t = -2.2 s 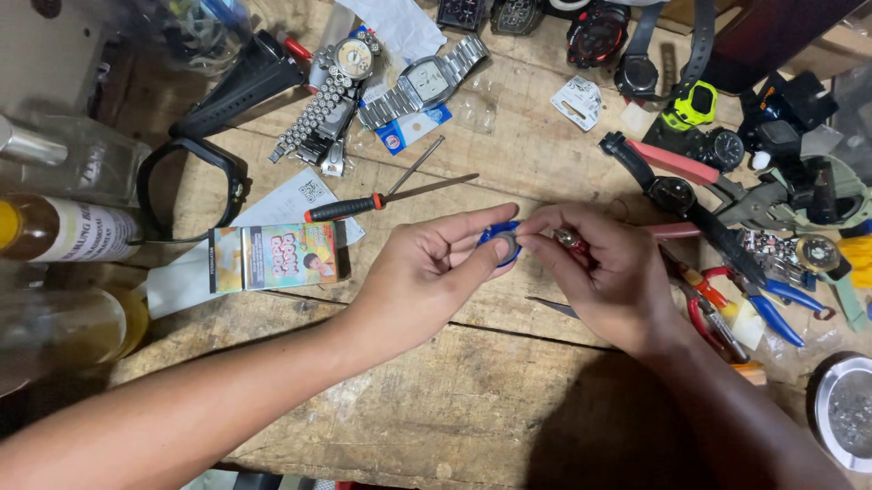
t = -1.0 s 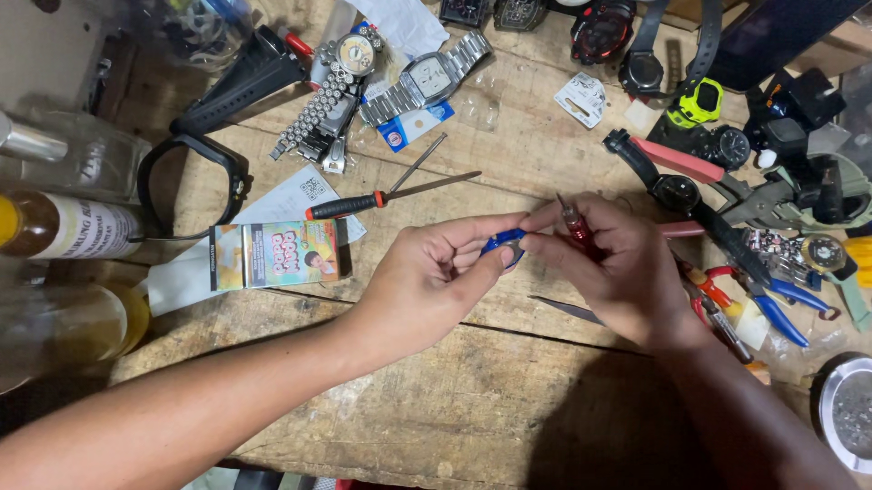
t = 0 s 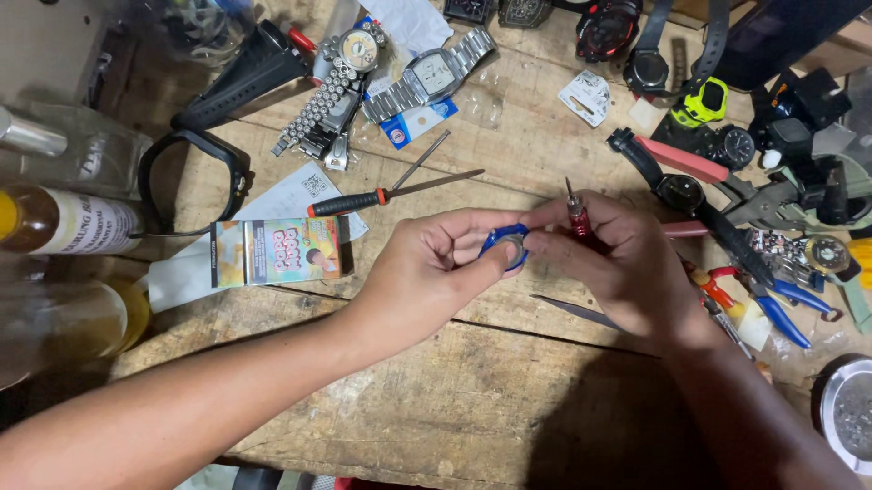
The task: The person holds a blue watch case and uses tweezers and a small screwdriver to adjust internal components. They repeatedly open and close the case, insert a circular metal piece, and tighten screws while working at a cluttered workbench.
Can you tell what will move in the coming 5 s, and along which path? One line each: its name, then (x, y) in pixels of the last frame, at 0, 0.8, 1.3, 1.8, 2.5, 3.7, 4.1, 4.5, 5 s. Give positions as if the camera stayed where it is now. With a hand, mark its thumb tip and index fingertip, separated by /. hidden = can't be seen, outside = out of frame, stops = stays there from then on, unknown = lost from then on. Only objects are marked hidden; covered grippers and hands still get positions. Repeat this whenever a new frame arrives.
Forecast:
blue watch case: (505, 246) (498, 232) (499, 235) (497, 236) (497, 236) (494, 238) (490, 242) stops
small red metal screwdriver: (579, 219) (598, 264) (594, 263) (593, 265) (590, 268) (584, 272) (574, 281) (571, 277) (565, 278)
left hand: (518, 250)/(534, 221) (511, 237)/(523, 211) (514, 239)/(525, 216) (510, 239)/(523, 221) (512, 240)/(523, 219) (512, 245)/(526, 222) (507, 249)/(524, 222) (504, 245)/(517, 216) (502, 245)/(515, 214)
right hand: (531, 244)/(530, 230) (584, 271)/(571, 244) (579, 271)/(577, 245) (574, 270)/(567, 243) (578, 278)/(578, 249) (576, 282)/(575, 252) (563, 292)/(563, 253) (560, 293)/(565, 261) (553, 283)/(556, 263)

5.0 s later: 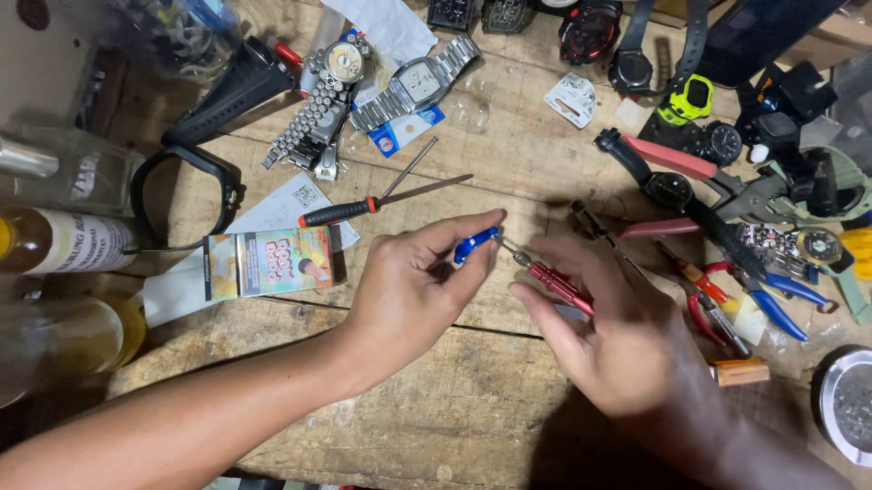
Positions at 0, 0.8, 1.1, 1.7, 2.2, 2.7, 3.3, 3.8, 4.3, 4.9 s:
right hand: (542, 286)/(544, 266) (525, 293)/(544, 256) (532, 284)/(544, 264) (528, 283)/(542, 269) (528, 288)/(536, 267) (527, 286)/(538, 265) (527, 287)/(536, 269) (520, 296)/(541, 268) (530, 290)/(551, 279) (520, 291)/(531, 275)

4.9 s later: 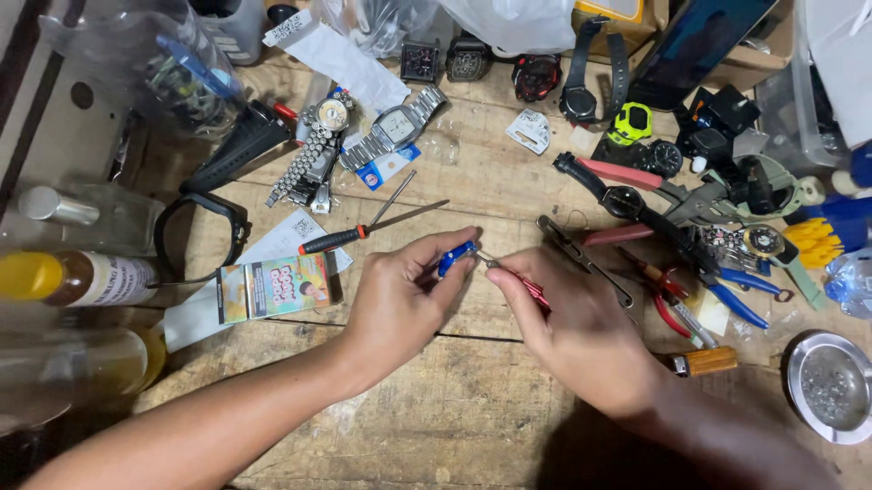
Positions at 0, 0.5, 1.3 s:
left hand: (470, 266)/(477, 235) (465, 255)/(472, 227) (464, 248)/(474, 215)
right hand: (491, 293)/(499, 279) (494, 288)/(492, 266) (489, 272)/(490, 244)

